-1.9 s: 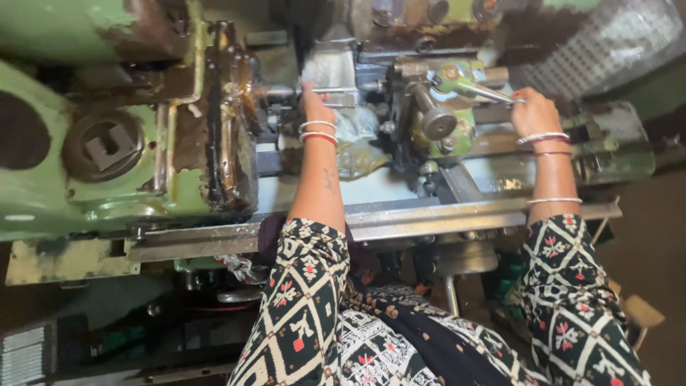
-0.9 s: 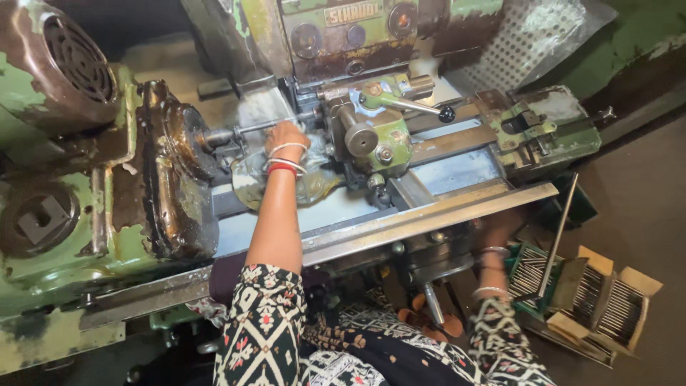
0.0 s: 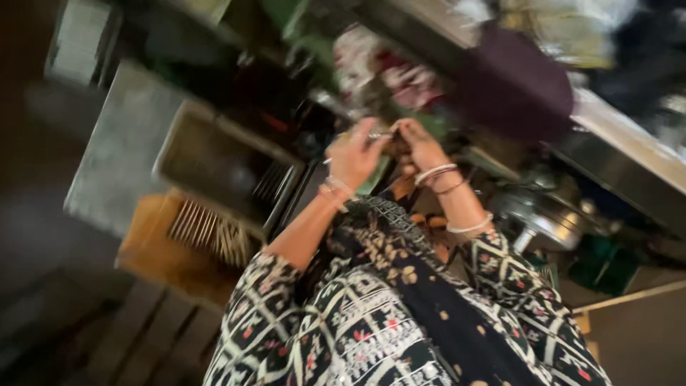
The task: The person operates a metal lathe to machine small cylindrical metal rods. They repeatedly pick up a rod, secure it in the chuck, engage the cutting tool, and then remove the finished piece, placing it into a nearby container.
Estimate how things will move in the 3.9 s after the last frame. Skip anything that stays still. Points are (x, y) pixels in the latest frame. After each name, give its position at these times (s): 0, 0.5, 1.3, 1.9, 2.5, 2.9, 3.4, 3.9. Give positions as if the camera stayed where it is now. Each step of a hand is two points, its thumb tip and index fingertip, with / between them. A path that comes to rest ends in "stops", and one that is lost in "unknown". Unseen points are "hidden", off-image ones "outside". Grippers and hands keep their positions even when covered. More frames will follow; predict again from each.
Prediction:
small steel rod: (356, 145) (325, 149) (307, 146) (304, 161) (286, 159) (256, 179) hidden hidden
small steel rod: hidden hidden hidden hidden hidden hidden (225, 240) (179, 224)
metal ring clamp (drive dog): (383, 135) (365, 135) (365, 141) (363, 136) (427, 109) (447, 123) (435, 114) (428, 116)
left hand: (384, 140)/(374, 124) (360, 143)/(349, 120) (369, 161)/(367, 154) (366, 140)/(352, 118) (301, 159)/(296, 160) (242, 190)/(241, 184) (233, 242)/(224, 239) (150, 210)/(163, 212)
right hand: (405, 128)/(400, 134) (379, 131)/(376, 140) (379, 151)/(380, 161) (377, 133)/(378, 148) (435, 118)/(435, 125) (460, 134)/(455, 140) (448, 125)/(445, 132) (434, 128)/(433, 134)

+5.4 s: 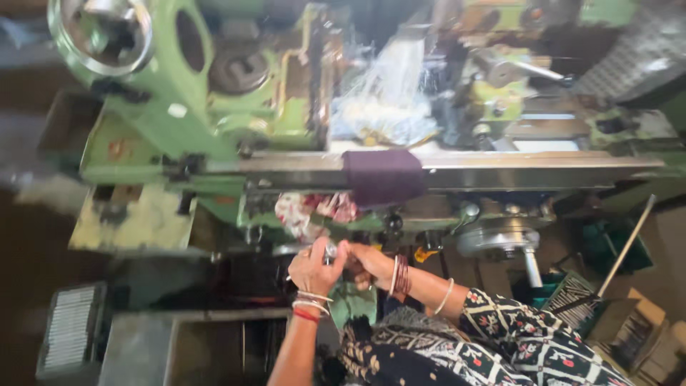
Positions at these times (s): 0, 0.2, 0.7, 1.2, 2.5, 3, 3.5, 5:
steel tailstock lever with black knob: (536, 70) (536, 70) (536, 70) (524, 74) (520, 74) (521, 73) (521, 71) (532, 69)
small steel rod: hidden (395, 70) (395, 70) (395, 70) (395, 70) (395, 70) (395, 70) (399, 91)
small steel rod: (311, 265) (331, 262) (386, 190) (398, 86) (391, 81) (396, 80) (398, 78) (392, 77)
metal ring clamp (drive dog): (330, 252) (363, 258) (428, 171) (390, 52) (387, 52) (387, 49) (391, 47) (376, 59)
left hand: (342, 244)/(327, 246) (367, 247)/(355, 256) (432, 180)/(404, 186) (387, 53)/(388, 59) (379, 57)/(380, 67) (380, 56)/(380, 63) (384, 54)/(387, 62) (370, 59)/(373, 64)
right hand: (347, 243)/(354, 260) (363, 252)/(378, 274) (427, 216)/(425, 221) (571, 67)/(566, 65) (546, 92)/(544, 89) (548, 90)/(546, 87) (548, 89)/(547, 88) (555, 78)/(555, 85)

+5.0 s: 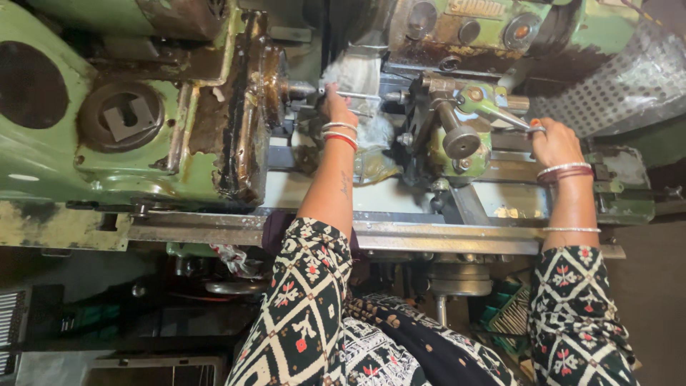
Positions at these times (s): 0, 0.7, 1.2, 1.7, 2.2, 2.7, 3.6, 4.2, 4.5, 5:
small steel rod: (360, 113) (349, 117) (370, 101) (189, 280) (237, 324) (232, 325) (257, 316) (236, 360) hidden hidden
small steel rod: (354, 94) (349, 97) (382, 100) hidden hidden hidden hidden hidden hidden hidden
metal ring clamp (drive dog): hidden hidden hidden (186, 277) (252, 307) (244, 319) (248, 318) (336, 245) (343, 233) (305, 247)
left hand: (326, 72)/(332, 76) (351, 84)/(355, 94) (364, 112)/(351, 105) (196, 269)/(182, 272) (263, 306)/(244, 298) (256, 313)/(236, 302) (265, 299)/(266, 297) (234, 346)/(239, 346) outside outside
right hand: (536, 124)/(535, 130) (651, 189)/(649, 176) (530, 245)/(535, 236) (348, 280)/(349, 279) (284, 285)/(280, 291) (274, 297)/(276, 309) (276, 292)/(278, 291) (358, 235)/(359, 242) (364, 226)/(365, 232) (329, 238)/(330, 244)

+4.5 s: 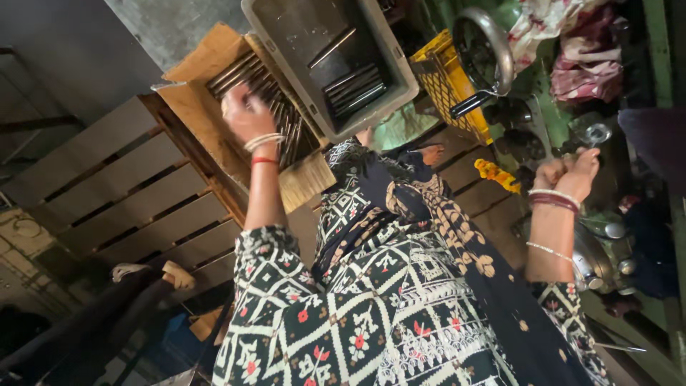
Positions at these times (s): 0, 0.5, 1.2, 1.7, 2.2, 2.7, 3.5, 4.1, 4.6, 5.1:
small steel rod: hidden hidden hidden (238, 112) (374, 50) (442, 86) (526, 111) (502, 138) outside outside
metal ring clamp (drive dog): (597, 134) (564, 100) (594, 120) (584, 122) (569, 105) (544, 92) (545, 115) (503, 159) (646, 211) outside
left hand: (270, 101)/(261, 90) (275, 123)/(261, 115) (288, 137)/(265, 108) (236, 106)/(235, 102) (360, 59)/(363, 37) (467, 38)/(479, 40) (552, 129)/(563, 104) (529, 158)/(522, 142) outside outside
right hand: (598, 149)/(581, 152) (571, 118)/(555, 122) (601, 138)/(584, 140) (593, 138)/(576, 141) (578, 120)/(559, 123) (553, 109)/(534, 113) (552, 116)/(536, 120) (511, 146)/(487, 177) (666, 197)/(625, 214) outside

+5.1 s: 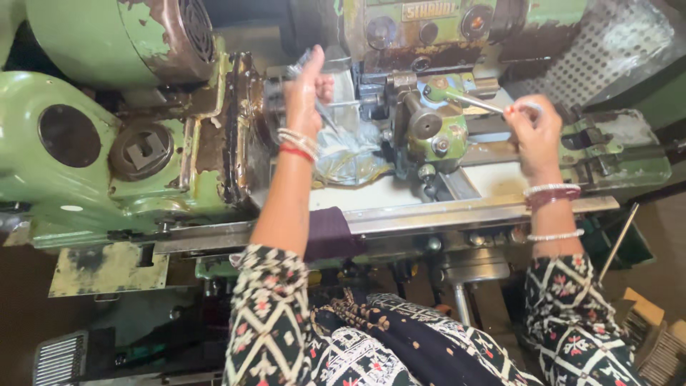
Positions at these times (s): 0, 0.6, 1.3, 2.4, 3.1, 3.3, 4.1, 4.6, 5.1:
small steel rod: (340, 104) (340, 104) (340, 104) (338, 124) (336, 116) (336, 115) (345, 108) (168, 278) (192, 379)
small steel rod: (323, 115) (346, 111) (345, 108) (336, 115) (336, 109) (335, 109) (324, 107) (324, 107) hidden
metal ring clamp (drive dog): hidden (308, 112) (308, 112) hidden hidden hidden hidden (193, 264) (248, 295)
metal ring clamp (drive dog): (299, 68) (322, 100) (322, 98) (309, 112) (307, 115) (304, 113) (304, 110) hidden hidden
left hand: (314, 53)/(319, 81) (325, 89)/(333, 96) (329, 87)/(337, 93) (310, 99)/(319, 103) (306, 99)/(318, 98) (305, 98)/(317, 98) (366, 110)/(356, 102) (195, 260)/(182, 261) (257, 302)/(238, 296)
right hand: (515, 110)/(516, 113) (504, 108)/(506, 108) (507, 111)/(505, 112) (513, 105)/(511, 109) (494, 128)/(498, 126) (503, 128)/(507, 116) (535, 222)/(540, 208) (384, 265)/(384, 263) (267, 272)/(275, 280)

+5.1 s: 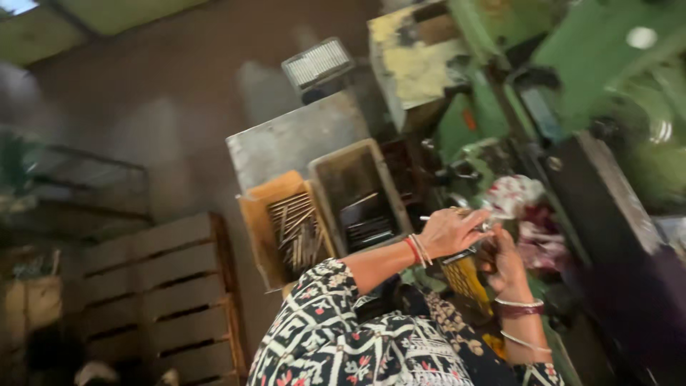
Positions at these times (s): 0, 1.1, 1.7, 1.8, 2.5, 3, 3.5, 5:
small steel rod: (445, 221) (369, 224) hidden hidden hidden hidden hidden hidden
small steel rod: hidden hidden hidden hidden (299, 246) (432, 193) (476, 231) (500, 273)
metal ring clamp (drive dog): (488, 224) (533, 238) (532, 252) (532, 244) (539, 271) (532, 259) (520, 261) (510, 299)
left hand: (486, 237)/(487, 216) (391, 223)/(385, 215) (315, 232)/(315, 226) (314, 231)/(315, 229) (309, 232)/(312, 230) (421, 195)/(424, 192) (482, 235)/(482, 235) (539, 316)/(521, 295)
right hand: (497, 227)/(491, 237) (546, 247)/(544, 252) (547, 256)/(539, 259) (544, 252)/(538, 257) (551, 279)/(541, 283) (541, 269)/(532, 275) (521, 274)/(514, 280) (514, 302)/(504, 313)

